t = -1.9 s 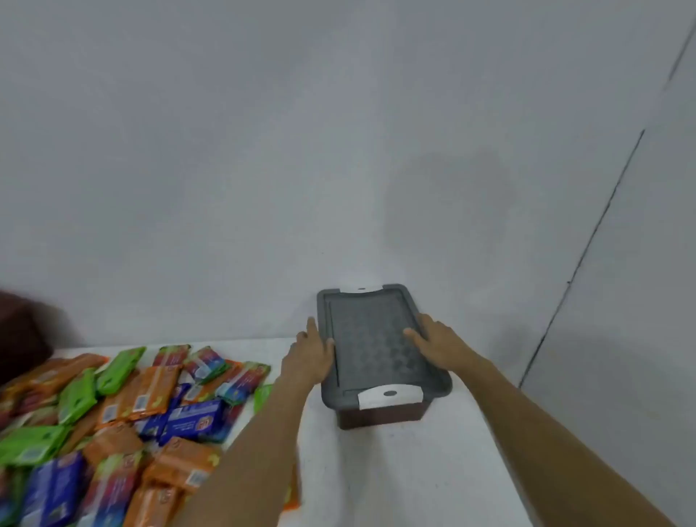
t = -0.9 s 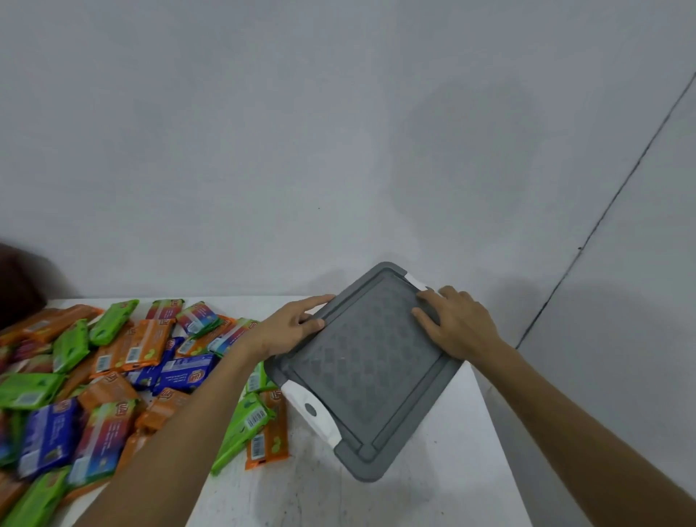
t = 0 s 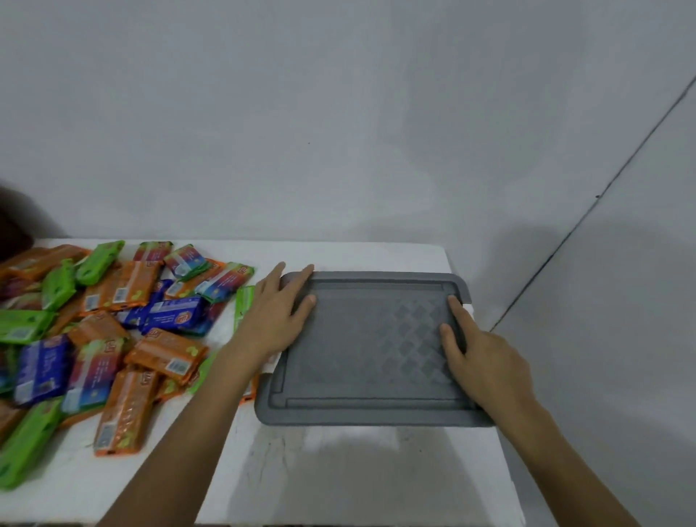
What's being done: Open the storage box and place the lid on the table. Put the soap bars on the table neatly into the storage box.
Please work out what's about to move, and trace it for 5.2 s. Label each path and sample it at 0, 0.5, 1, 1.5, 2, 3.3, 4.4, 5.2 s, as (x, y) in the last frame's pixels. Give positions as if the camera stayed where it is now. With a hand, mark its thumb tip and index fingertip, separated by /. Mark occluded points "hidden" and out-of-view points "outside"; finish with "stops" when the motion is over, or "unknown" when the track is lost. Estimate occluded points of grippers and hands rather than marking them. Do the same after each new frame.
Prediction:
brown storage box: (372, 369) (380, 373) (379, 367) (379, 362) stops
gray box lid: (372, 346) (379, 346) (375, 349) (376, 348) (385, 250) (369, 199) stops
rainbow soap bar: (224, 281) (224, 281) (224, 281) (224, 281) (224, 281) (224, 281) (216, 288) (233, 249)
blue soap bar: (172, 314) (172, 314) (172, 314) (172, 314) (172, 314) (172, 314) (167, 311) (150, 269)
left hand: (312, 294)/(310, 265) (296, 330)/(289, 291) (261, 336)/(267, 309) (283, 341)/(278, 321) (223, 258)/(258, 264) (315, 234)/(314, 199) (165, 322)/(175, 292) (173, 289)/(174, 243)
right hand: (447, 323)/(455, 290) (456, 336)/(455, 300) (483, 335)/(471, 309) (470, 349)/(472, 323) (533, 259)/(502, 253) (424, 223)/(427, 184) (220, 300)/(192, 278) (243, 256)/(234, 226)

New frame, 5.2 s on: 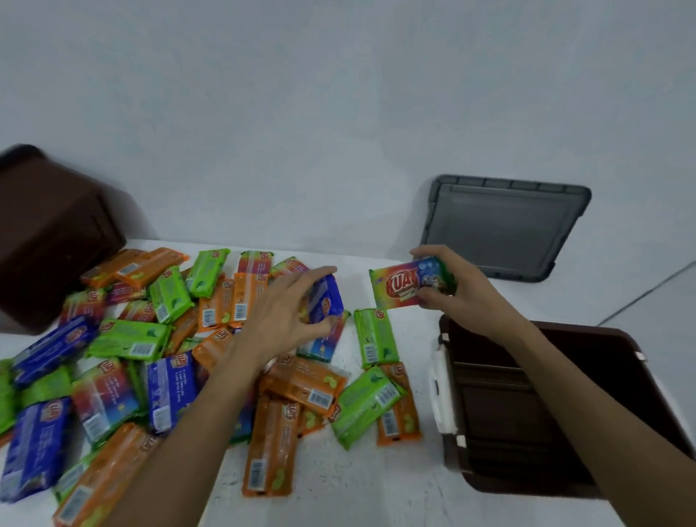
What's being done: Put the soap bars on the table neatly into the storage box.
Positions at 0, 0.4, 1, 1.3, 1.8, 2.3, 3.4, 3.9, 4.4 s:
rainbow soap bar: (411, 283) (550, 337) (484, 380) stops
blue soap bar: (323, 299) (431, 310) (469, 331) (484, 338) (584, 376) (541, 386) stops
green soap bar: (376, 337) (376, 337) (376, 337) (376, 337) (376, 337) (376, 337) (369, 329) (387, 309) (526, 339)
rainbow soap bar: (324, 338) (324, 338) (324, 338) (324, 338) (324, 338) (324, 338) (332, 325) (326, 302) (424, 300)
left hand: (335, 319)/(333, 268) (411, 319)/(409, 271) (454, 345)/(434, 303) (460, 348)/(450, 305) (480, 362)/(490, 329) (465, 363)/(474, 347) (346, 341)/(319, 314) (336, 312)/(314, 278) (441, 327)/(405, 268)
right hand: (419, 291)/(413, 257) (563, 340)/(553, 308) (504, 386)/(485, 362) (515, 358)/(504, 336) (600, 379)/(583, 350) (554, 392)/(542, 365) (363, 364)/(356, 339) (398, 305)/(382, 292) (546, 340)/(530, 312)

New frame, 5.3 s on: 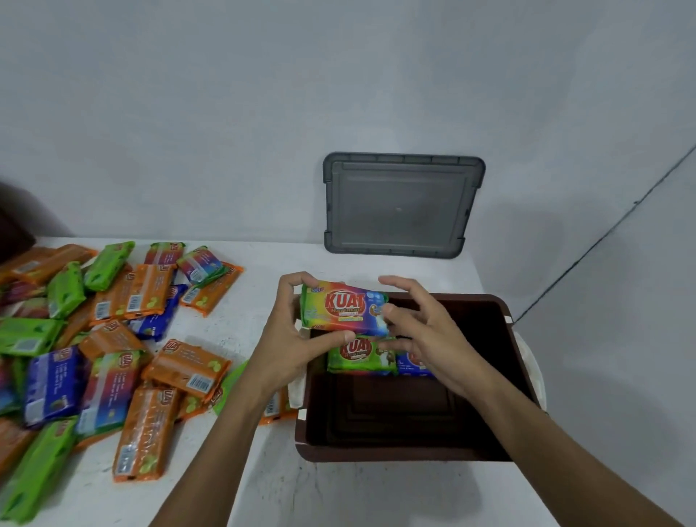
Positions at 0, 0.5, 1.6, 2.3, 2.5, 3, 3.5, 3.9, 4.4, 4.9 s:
rainbow soap bar: (346, 308) (436, 344) (423, 354) stops
orange soap bar: (186, 368) (186, 368) (186, 368) (168, 365) (165, 363) (188, 309) (374, 321) (361, 346) stops
rainbow soap bar: (109, 392) (109, 392) (109, 392) (122, 378) (124, 372) (94, 311) (277, 288) (317, 305) (327, 303) (420, 322)
left hand: (351, 334)/(321, 287) (336, 331)/(333, 299) (158, 364)/(159, 339) (147, 370)/(125, 346) (145, 367)/(129, 341) (113, 316)/(95, 272) (267, 305)/(255, 261) (304, 318)/(293, 280) (312, 315)/(302, 274) (339, 326)/(343, 294)
right hand: (381, 309)/(376, 287) (449, 338)/(441, 318) (227, 360)/(205, 323) (189, 401)/(170, 376) (179, 400)/(163, 379) (230, 318)/(193, 299) (406, 329)/(385, 304) (378, 348)/(366, 325) (384, 320)/(375, 300) (448, 323)/(438, 301)

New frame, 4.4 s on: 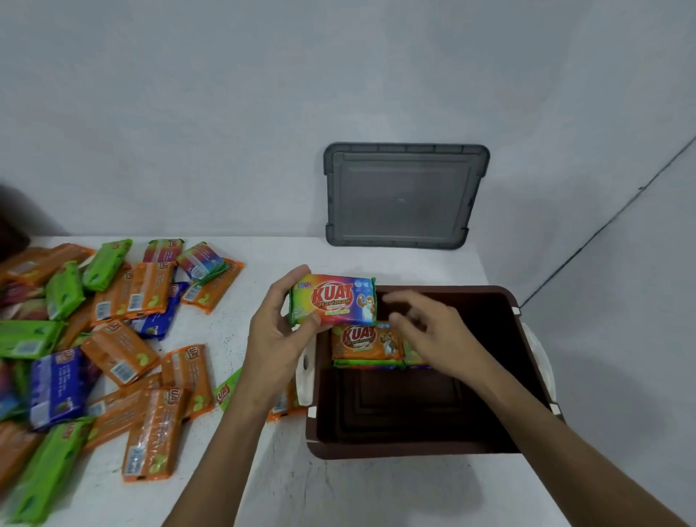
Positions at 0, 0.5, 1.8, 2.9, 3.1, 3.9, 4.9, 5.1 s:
rainbow soap bar: (334, 300) (429, 316) (435, 344) stops
green soap bar: (229, 389) (229, 389) (225, 401) (211, 341) (252, 312) (383, 331) (365, 339) (365, 339)
orange soap bar: (154, 432) (154, 432) (164, 432) (151, 374) (186, 351) (317, 313) (351, 303) (404, 309)
left hand: (319, 312)/(307, 270) (346, 322)/(349, 289) (173, 409)/(158, 369) (132, 368)/(129, 336) (150, 366)/(142, 327) (319, 331)/(294, 288) (334, 316)/(321, 270) (339, 322)/(335, 275)
right hand: (391, 315)/(381, 294) (457, 316)/(446, 294) (241, 398)/(221, 367) (225, 344)/(207, 322) (271, 325)/(255, 300) (405, 342)/(390, 314) (380, 312)/(369, 288) (436, 316)/(421, 291)

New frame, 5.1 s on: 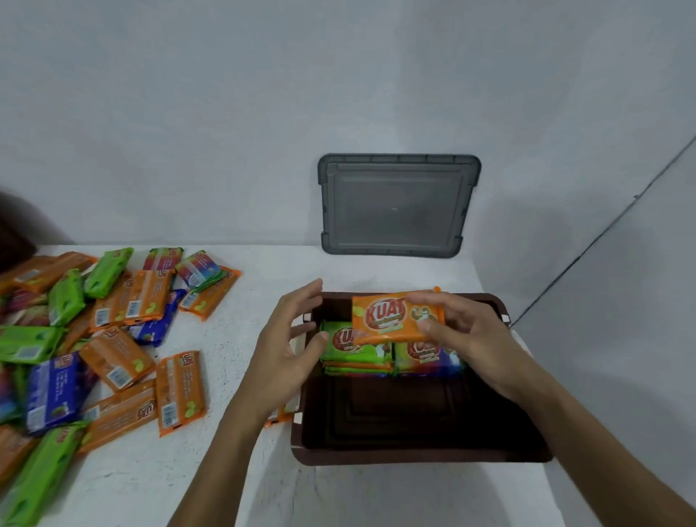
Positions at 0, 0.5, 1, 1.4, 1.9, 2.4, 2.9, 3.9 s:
orange soap bar: (396, 316) (423, 343) (430, 339) (448, 339) stops
orange soap bar: (278, 416) (278, 416) (278, 416) (278, 416) (263, 376) (238, 363) (254, 342) (356, 342)
orange soap bar: (181, 391) (181, 391) (181, 391) (181, 391) (185, 394) (195, 383) (192, 360) (312, 320)
left hand: (327, 329)/(323, 282) (328, 334)/(332, 303) (299, 344)/(316, 324) (176, 366)/(191, 345) (163, 405)/(195, 364) (158, 386)/(195, 364) (157, 347)/(177, 339) (279, 327)/(290, 302)
right hand: (422, 323)/(408, 298) (440, 343)/(429, 323) (386, 348)/(382, 322) (249, 382)/(235, 359) (248, 413)/(254, 380) (249, 389)/(241, 343) (270, 344)/(266, 315) (375, 336)/(365, 315)

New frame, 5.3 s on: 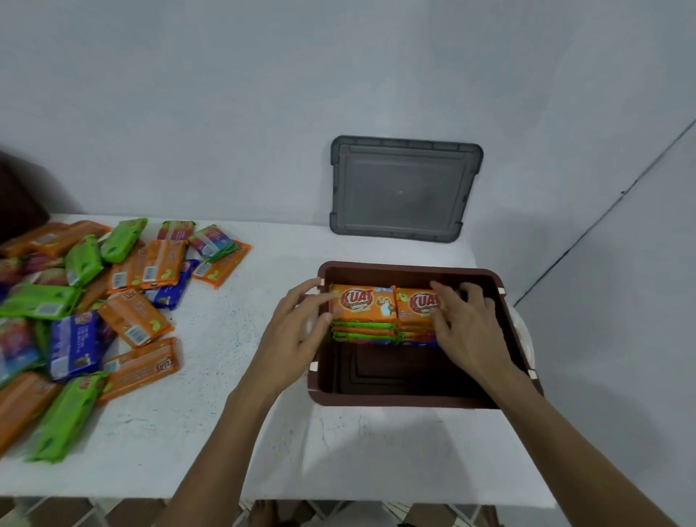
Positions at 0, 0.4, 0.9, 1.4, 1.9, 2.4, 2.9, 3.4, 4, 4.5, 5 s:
orange soap bar: (138, 368) (138, 368) (143, 369) (176, 376) (210, 353) (299, 329) (403, 312) (400, 353) (377, 359) (359, 356) (364, 364)
green soap bar: (67, 415) (67, 415) (75, 396) (84, 396) (83, 359) (194, 313) (290, 301) (318, 307) (319, 308) (318, 309) (351, 305)
left hand: (329, 314)/(335, 294) (180, 370)/(187, 347) (99, 417)/(83, 388) (111, 408)/(104, 374) (121, 368)/(103, 309) (210, 327)/(192, 270) (287, 317)/(271, 264) (309, 322)/(294, 278) (309, 321)/(296, 278) (310, 321)/(296, 277) (336, 318)/(325, 269)
right hand: (435, 307)/(437, 282) (260, 324)/(250, 290) (155, 386)/(137, 366) (174, 399)/(170, 365) (186, 383)/(184, 307) (300, 324)/(324, 326) (423, 315)/(408, 306) (415, 343)/(395, 340) (388, 350)/(374, 348) (375, 356)/(357, 338) (390, 317)/(380, 292)

